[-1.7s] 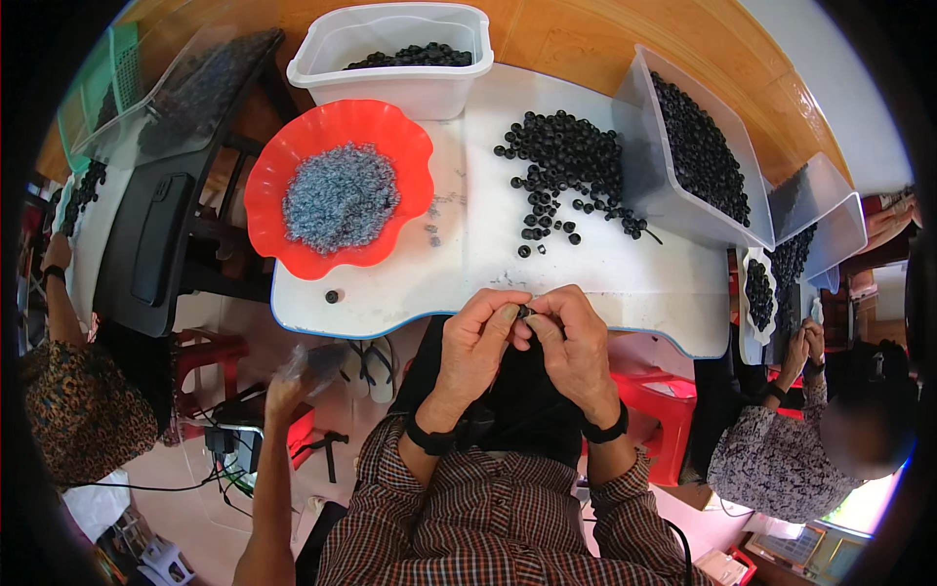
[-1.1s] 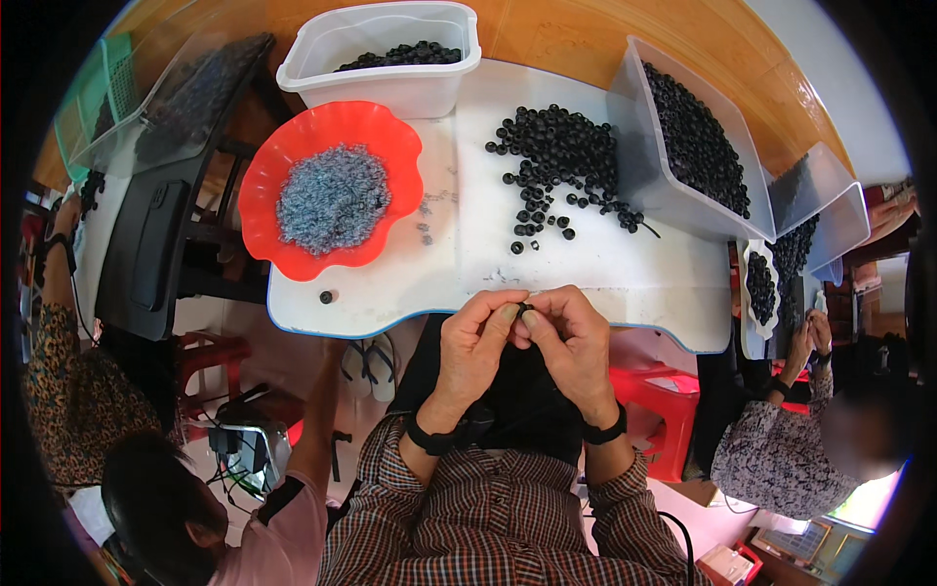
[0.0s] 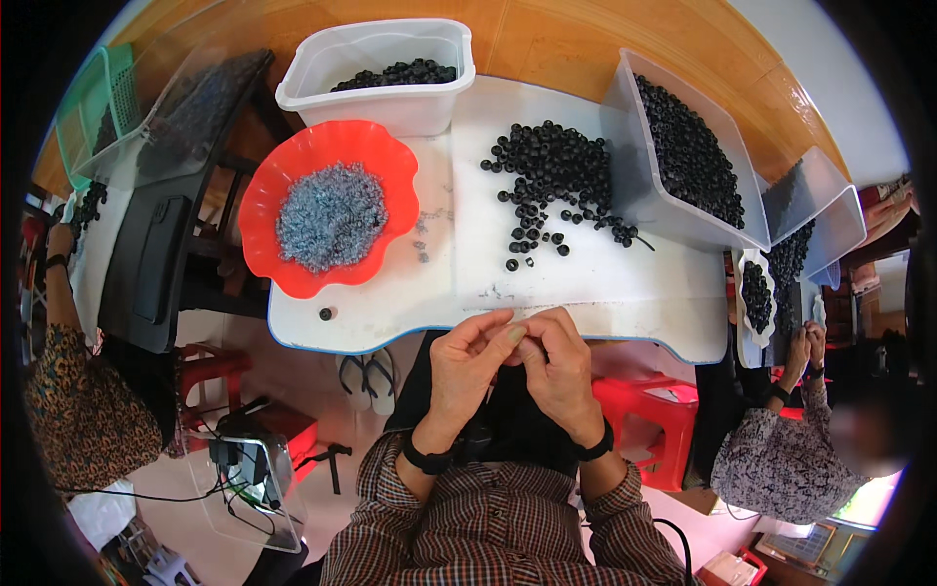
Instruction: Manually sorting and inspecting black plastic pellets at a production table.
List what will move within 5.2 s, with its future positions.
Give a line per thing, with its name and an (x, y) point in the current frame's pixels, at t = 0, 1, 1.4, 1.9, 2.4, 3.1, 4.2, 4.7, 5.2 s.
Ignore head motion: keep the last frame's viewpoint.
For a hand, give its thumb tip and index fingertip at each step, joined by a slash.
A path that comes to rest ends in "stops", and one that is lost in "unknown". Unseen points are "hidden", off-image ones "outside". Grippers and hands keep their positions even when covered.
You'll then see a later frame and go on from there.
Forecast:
round black plastic piece: (505, 318) (483, 304) hidden hidden hidden hidden hidden hidden hidden
round black plastic piece: (511, 264) (511, 264) (511, 264) (511, 264) (509, 262) (501, 294) hidden hidden hidden
left hand: (512, 330)/(510, 313) (469, 292)/(486, 284) (407, 74)/(429, 73) (457, 190)/(462, 196) (508, 269)/(502, 257) (508, 304)/(500, 286) (446, 309)/(446, 293) (440, 322)/(446, 306) (441, 326)/(446, 312)
right hand: (523, 338)/(523, 328) (637, 405)/(596, 382) (796, 556)/outside (774, 529)/(735, 576) (548, 334)/(549, 323) (541, 293)/(541, 282) (462, 253)/(445, 213) (464, 264)/(452, 234) (458, 262)/(455, 241)

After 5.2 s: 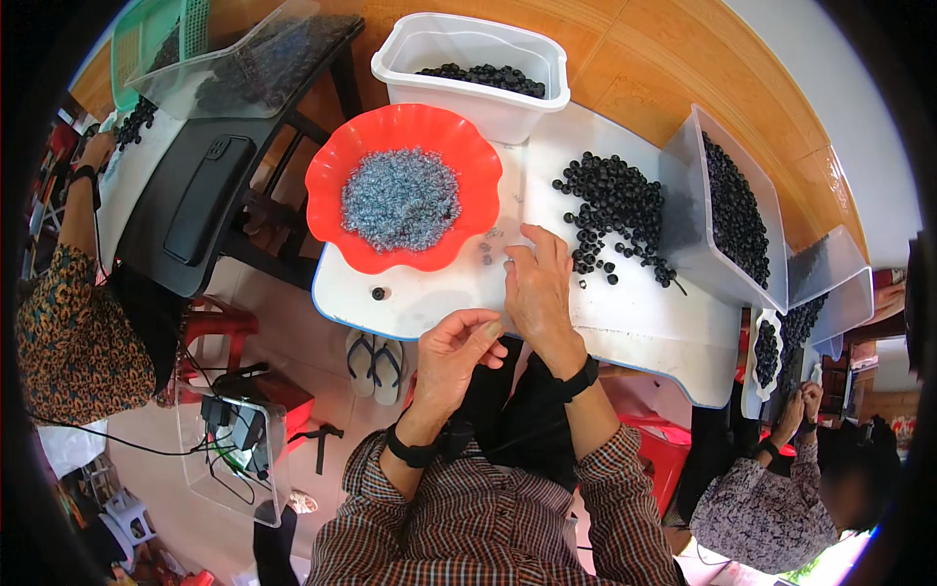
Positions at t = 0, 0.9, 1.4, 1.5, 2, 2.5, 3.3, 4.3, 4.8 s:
round black plastic piece: hidden (500, 322) (545, 326) (548, 328) (551, 332) (549, 332) (550, 328) (560, 327) (572, 327)
small black plastic cap: (581, 284) (581, 284) (581, 284) (581, 284) (581, 284) (581, 284) (581, 284) (580, 313) (577, 325)
tiny translucent blue insert: hidden (522, 319) (542, 322) (541, 325) hidden hidden hidden hidden hidden
left hand: (491, 327)/(496, 315) (482, 315)/(499, 308) (517, 317)/(531, 312) (519, 318)/(533, 312) (525, 324)/(538, 312) (524, 322)/(537, 316) (523, 322)/(535, 317) (531, 321)/(543, 315) (541, 321)/(554, 314)
right hand: (514, 269)/(515, 249) (529, 300)/(524, 290) (548, 328)/(549, 317) (547, 330)/(548, 318) (547, 335)/(548, 324) (543, 339)/(545, 328) (583, 296)/(589, 287) (584, 314)/(574, 303) (581, 328)/(571, 314)

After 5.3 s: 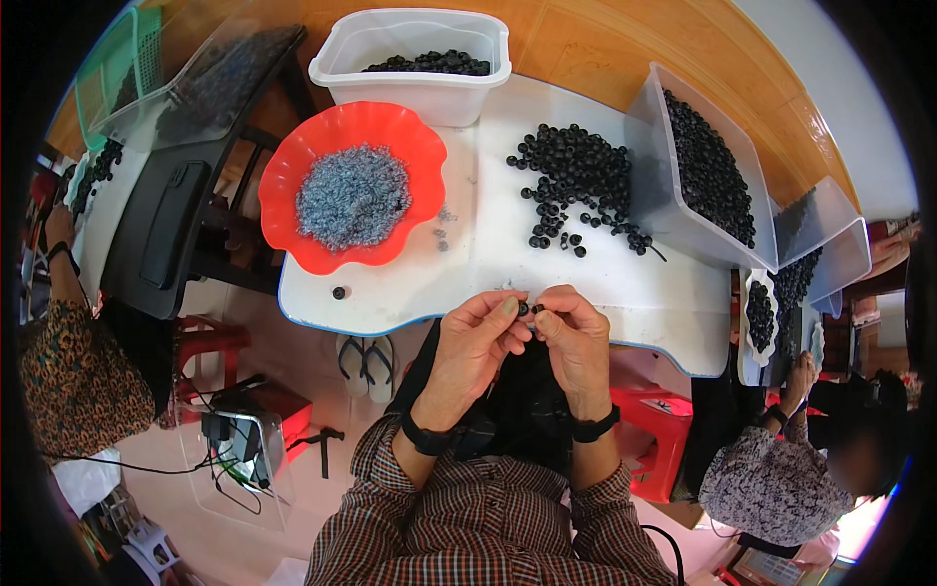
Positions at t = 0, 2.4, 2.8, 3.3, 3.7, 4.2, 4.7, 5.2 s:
round black plastic piece: (523, 308) hidden (500, 269) hidden hidden hidden hidden hidden
left hand: (506, 303)/(520, 294) (505, 311)/(519, 299) (489, 255)/(508, 254) (445, 38)/(462, 49) (459, 143)/(471, 147) (451, 233)/(452, 218) (448, 229)/(445, 229) (477, 261)/(473, 256)
right hand: (539, 317)/(542, 305) (533, 329)/(537, 316) (538, 322)/(541, 314) (541, 325)/(543, 318) (542, 324)/(545, 315) (514, 319)/(515, 313) (509, 319)/(511, 313) (518, 308)/(519, 297)

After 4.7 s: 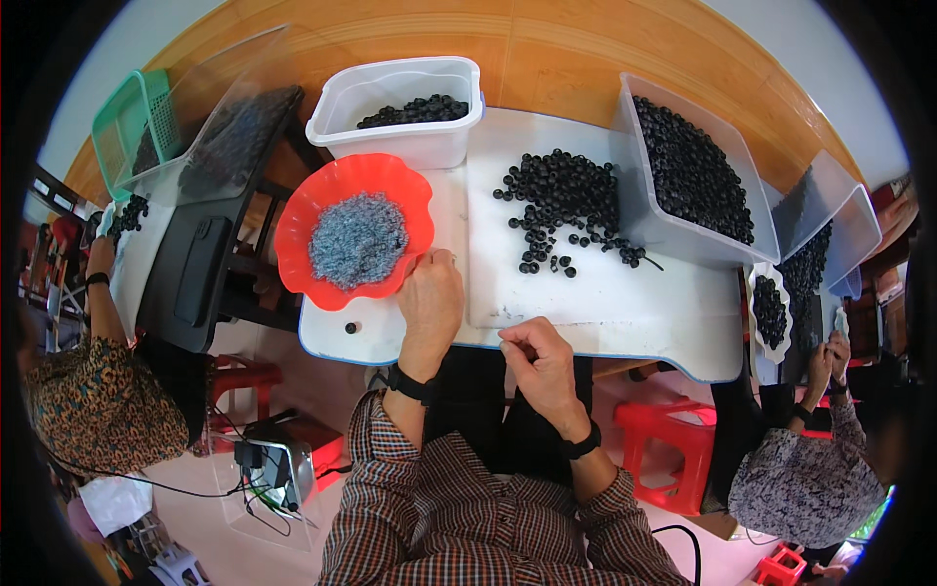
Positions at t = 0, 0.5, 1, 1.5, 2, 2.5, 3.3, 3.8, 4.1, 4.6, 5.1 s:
round black plastic piece: (524, 268) (524, 268) (524, 268) (524, 268) (523, 271) (518, 299) (521, 324) (520, 330) (514, 347) (515, 335) (513, 334)
small black plastic cap: (553, 268) (553, 268) (553, 268) (553, 268) (553, 268) (553, 268) (553, 268) (553, 268) (553, 268) (558, 268) (546, 286)
left hand: (448, 264)/(445, 264) (473, 291)/(469, 287) (527, 319)/(525, 314) (523, 288)/(518, 281) (529, 280)/(517, 266) (517, 311)/(520, 289) (505, 323)/(520, 309) (509, 332)/(518, 318) (506, 347)/(518, 335) (505, 335)/(517, 321) (504, 334)/(516, 319)
right hand: (508, 342)/(508, 337) (516, 331)/(515, 321) (545, 319)/(539, 311) (556, 318)/(555, 313) (551, 321)/(552, 318) (551, 321)/(552, 317) (539, 333)/(539, 324) (531, 337)/(534, 330) (523, 351)/(529, 346) (562, 280)/(564, 271) (554, 290)/(558, 287)

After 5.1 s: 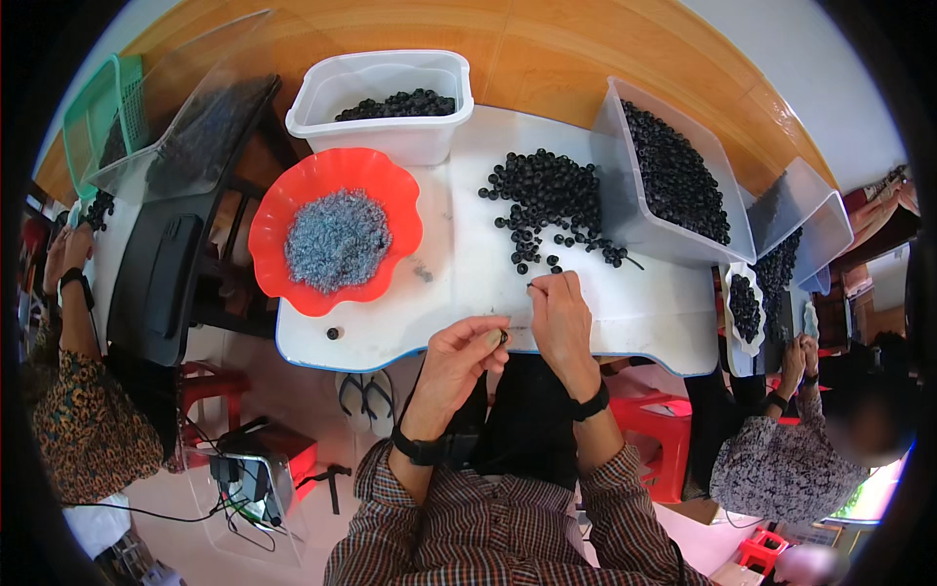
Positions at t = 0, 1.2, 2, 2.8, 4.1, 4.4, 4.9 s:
round black plastic piece: (502, 335) (505, 331) (504, 328) (506, 334) (492, 326) (471, 241) hidden
small black plastic cap: (530, 286) (514, 313) (508, 327) (508, 333) hidden hidden hidden
left hand: (492, 336)/(503, 320) (493, 329)/(505, 308) (489, 329)/(502, 311) (491, 331)/(499, 315) (479, 321)/(493, 309) (461, 232)/(474, 229) (418, 100)/(422, 100)
right hand: (538, 290)/(542, 286) (517, 318)/(515, 303) (511, 336)/(511, 321) (513, 339)/(513, 323) (524, 341)/(524, 330) (529, 332)/(529, 322) (534, 327)/(536, 319)

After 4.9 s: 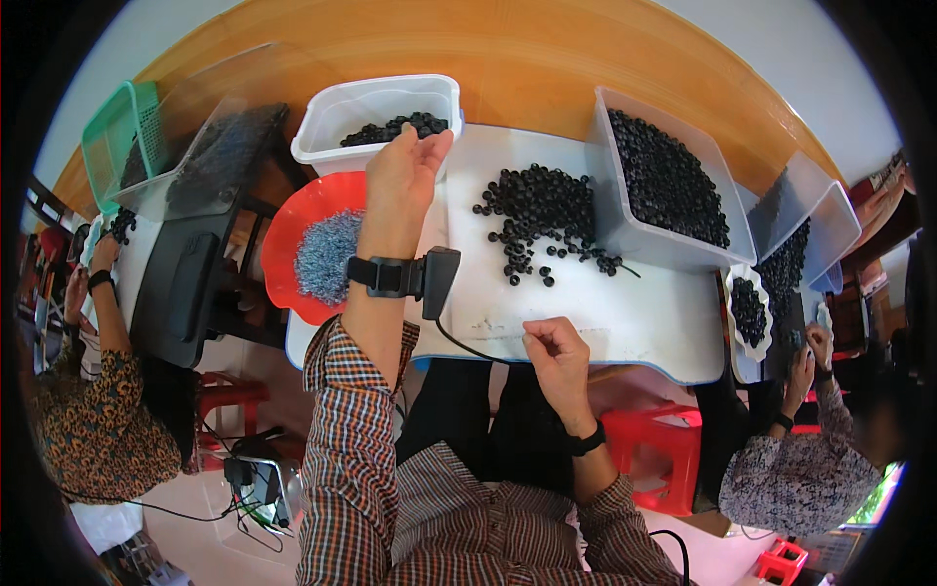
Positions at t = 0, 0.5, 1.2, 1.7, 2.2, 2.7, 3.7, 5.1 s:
round black plastic piece: (549, 281) hidden hidden (521, 324) (512, 333) (509, 337) (515, 342) (487, 351)
left hand: (408, 126)/(414, 126) (554, 271)/(553, 265) (542, 302)/(533, 293) (514, 326)/(519, 319) (503, 334)/(510, 328) (500, 330)/(508, 326) (506, 336)/(512, 332) (478, 345)/(491, 338)
right hand: (528, 339)/(529, 330) (538, 338)/(540, 329) (544, 331)/(546, 320) (528, 334)/(530, 326) (517, 343)/(523, 336) (517, 342)/(525, 336) (515, 352)/(527, 340) (509, 310)/(514, 302)

